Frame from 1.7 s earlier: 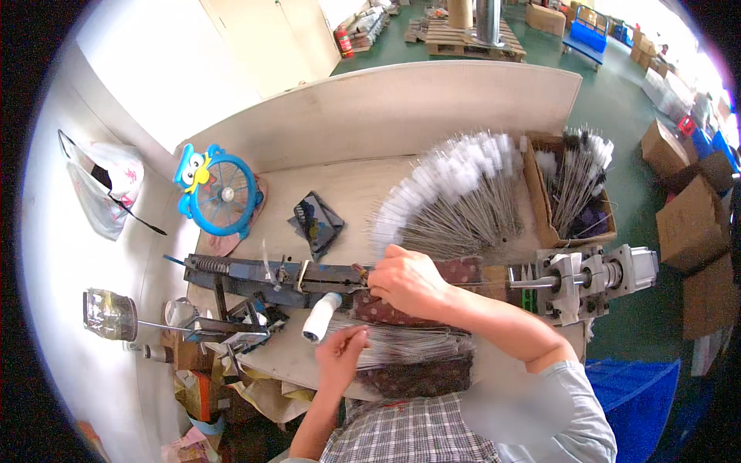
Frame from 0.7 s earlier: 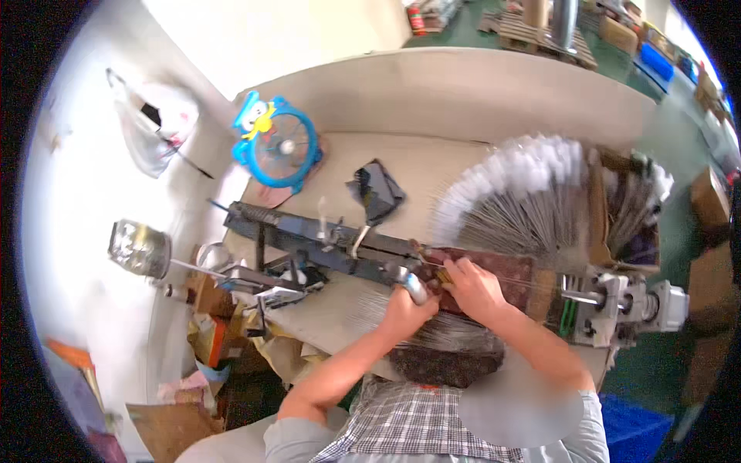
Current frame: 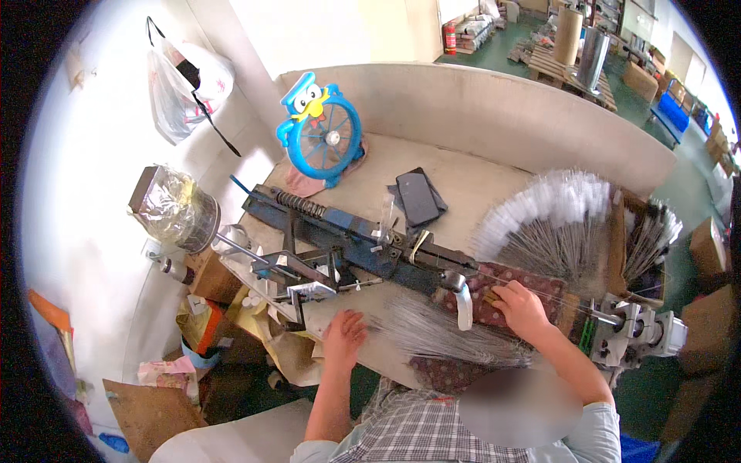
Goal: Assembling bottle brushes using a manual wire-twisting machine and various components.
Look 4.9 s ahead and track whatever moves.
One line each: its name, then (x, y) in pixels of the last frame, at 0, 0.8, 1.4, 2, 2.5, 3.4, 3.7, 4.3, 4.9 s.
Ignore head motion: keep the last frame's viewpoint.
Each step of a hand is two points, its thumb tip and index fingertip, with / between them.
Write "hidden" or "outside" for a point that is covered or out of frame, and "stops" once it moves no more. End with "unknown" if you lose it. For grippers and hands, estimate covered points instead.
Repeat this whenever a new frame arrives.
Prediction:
small yellow bristle comb: (492, 297) (522, 290) (530, 297) (495, 283) hidden hidden hidden hidden hidden
tuft of white bristles: hidden (465, 300) (535, 281) (506, 277) (517, 271) (518, 273) (521, 273) (514, 276) (517, 278)
left hand: (336, 311)/(346, 312) (435, 313)/(439, 316) (502, 287)/(505, 293) (480, 279)/(492, 290) (480, 282)/(483, 278) (483, 283)/(485, 279) (472, 281)/(482, 279) (471, 281)/(481, 278) (478, 285)/(482, 282)
right hand: (496, 306)/(495, 291) (534, 296)/(533, 282) (540, 303)/(538, 291) (500, 280)/(501, 275) (497, 290)/(499, 277) (501, 295)/(502, 279) stops

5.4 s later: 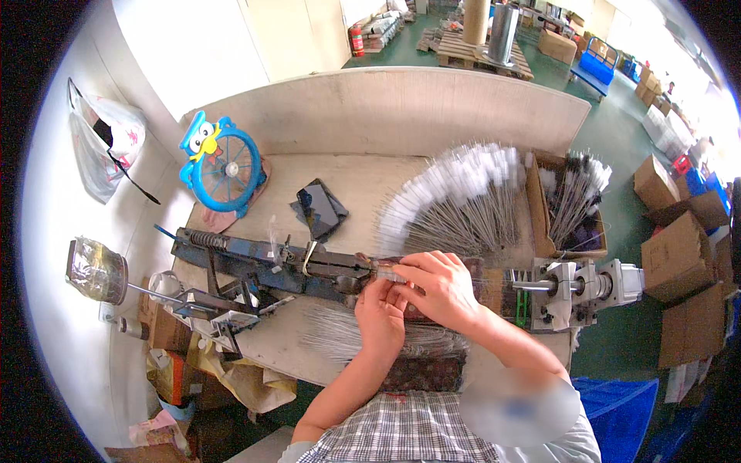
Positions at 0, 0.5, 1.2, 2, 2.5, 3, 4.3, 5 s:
white-handled clamp lever: (385, 292) (385, 292) (385, 292) (385, 292) (348, 296) (328, 301) (378, 307) (370, 305)
wire brush stem: hidden hidden hidden (412, 325) (424, 326) (452, 241) (449, 277) (437, 278)
tuft of white bristles: (389, 274) (385, 272) (420, 270) (420, 270) (420, 270) (411, 294) hidden hidden
left hand: (382, 282)/(384, 276) (382, 279)/(386, 273) (364, 291)/(385, 282) (242, 343)/(252, 340) (332, 275)/(355, 288) (477, 292)/(474, 276) (382, 301)/(371, 313) (339, 300)/(335, 300)
right hand: (404, 288)/(400, 271) (406, 288)/(402, 271) (436, 302)/(436, 295) (467, 336)/(458, 327) (479, 334)/(474, 323) (518, 264)/(504, 249) (383, 278)/(390, 276) (403, 304)/(399, 289)

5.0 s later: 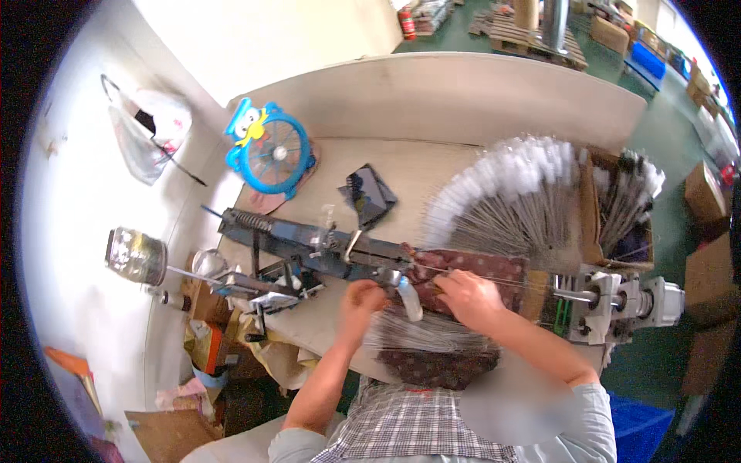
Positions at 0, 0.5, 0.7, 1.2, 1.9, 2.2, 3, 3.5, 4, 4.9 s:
small yellow bristle comb: hidden (449, 304) (458, 284) (475, 291) (436, 272) hidden hidden hidden hidden hidden
tuft of white bristles: hidden (309, 294) (345, 301) (465, 270) (424, 266) stops
left hand: (378, 289)/(375, 287) (307, 296)/(314, 297) (343, 307)/(350, 307) (461, 279)/(467, 277) (413, 265)/(438, 271) (401, 272)/(423, 269) (425, 274)/(424, 269) (408, 272)/(425, 268) (427, 273)/(427, 268) (426, 274)/(427, 266)
right hand: (442, 298)/(439, 283) (462, 307)/(453, 293) (477, 287)/(470, 274) (490, 295)/(488, 282) (442, 267)/(444, 264) (428, 282)/(430, 257) (439, 285)/(435, 267) (431, 279)/(434, 256) (447, 284)/(445, 267) (442, 282)/(441, 266)

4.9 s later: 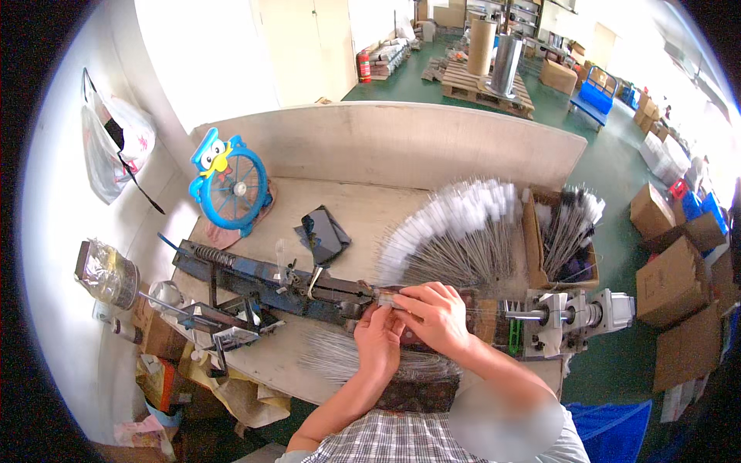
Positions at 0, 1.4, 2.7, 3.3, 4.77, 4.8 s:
white-handled clamp lever: (381, 327) (381, 327) (381, 327) (388, 325) (315, 319) (315, 319)
small yellow bristle comb: hidden (390, 305) (394, 320) stops
wire brush stem: hidden hidden (402, 346) (431, 349) (450, 309) (447, 309)
left hand: (385, 307)/(386, 300) (365, 304)/(384, 298) (208, 359)/(221, 360) (402, 323)/(407, 333) (345, 341)/(350, 342) (337, 336)/(346, 341)
right hand: (402, 314)/(401, 299) (414, 315)/(414, 291) (447, 354)/(440, 349) (460, 357)/(451, 347) (380, 304)/(386, 304) (379, 301)/(384, 302)

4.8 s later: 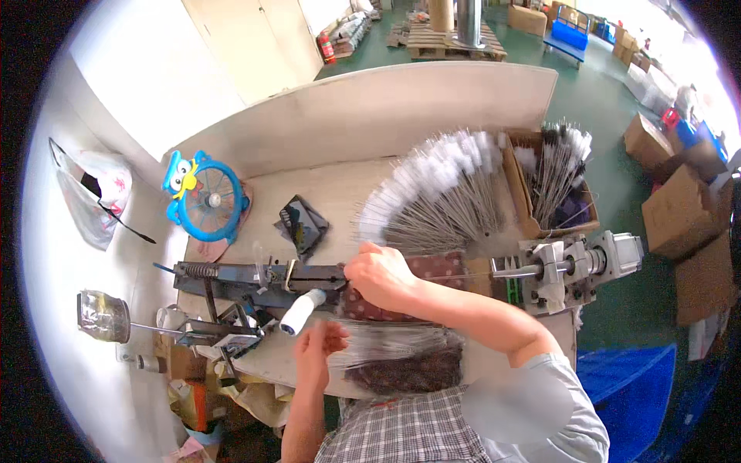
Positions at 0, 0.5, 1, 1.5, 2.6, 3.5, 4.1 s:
white-handled clamp lever: (301, 311) (365, 313) (353, 309) stops
small yellow bristle comb: (376, 299) (376, 299) (381, 304) (385, 308) (407, 290) (370, 289) hidden
tuft of white bristles: hidden hidden hidden (253, 324) (367, 279) (353, 282) (361, 279)
left hand: (326, 324)/(337, 327) (367, 306)/(365, 311) (374, 308)/(369, 309) (260, 331)/(272, 333) (374, 285)/(380, 286) (342, 285)/(363, 280) (367, 285)/(367, 281)
right hand: (358, 282)/(362, 282) (361, 282)/(361, 278) (381, 299)/(377, 288) (394, 312)/(385, 301) (422, 292)/(418, 281) (367, 292)/(365, 269) (386, 291)/(378, 275)

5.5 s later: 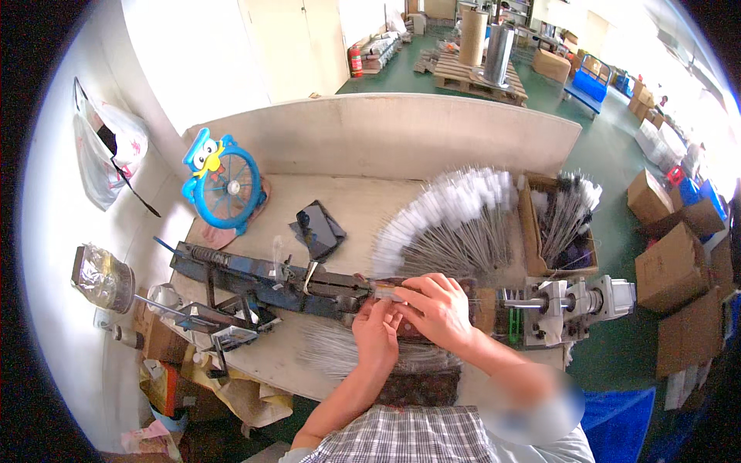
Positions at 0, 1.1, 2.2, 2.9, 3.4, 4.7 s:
white-handled clamp lever: (369, 320) (369, 320) (378, 314) (323, 315) (323, 315) (372, 320)
wire brush stem: (434, 298) (434, 298) (434, 298) (433, 305) (424, 252) hidden
wire brush stem: hidden (405, 339) (434, 344) (457, 259) (431, 292) (430, 297)
tuft of white bristles: (386, 293) (400, 294) (400, 294) (406, 308) hidden hidden
left hand: (385, 299)/(384, 297) (266, 345)/(274, 343) (392, 310)/(407, 318) (464, 304)/(463, 297) (423, 270)/(423, 267) (383, 320)/(377, 319)
right hand: (403, 308)/(401, 291) (450, 344)/(451, 339) (455, 346)/(454, 341) (504, 283)/(498, 277) (469, 302)/(470, 296) (409, 333)/(403, 329)

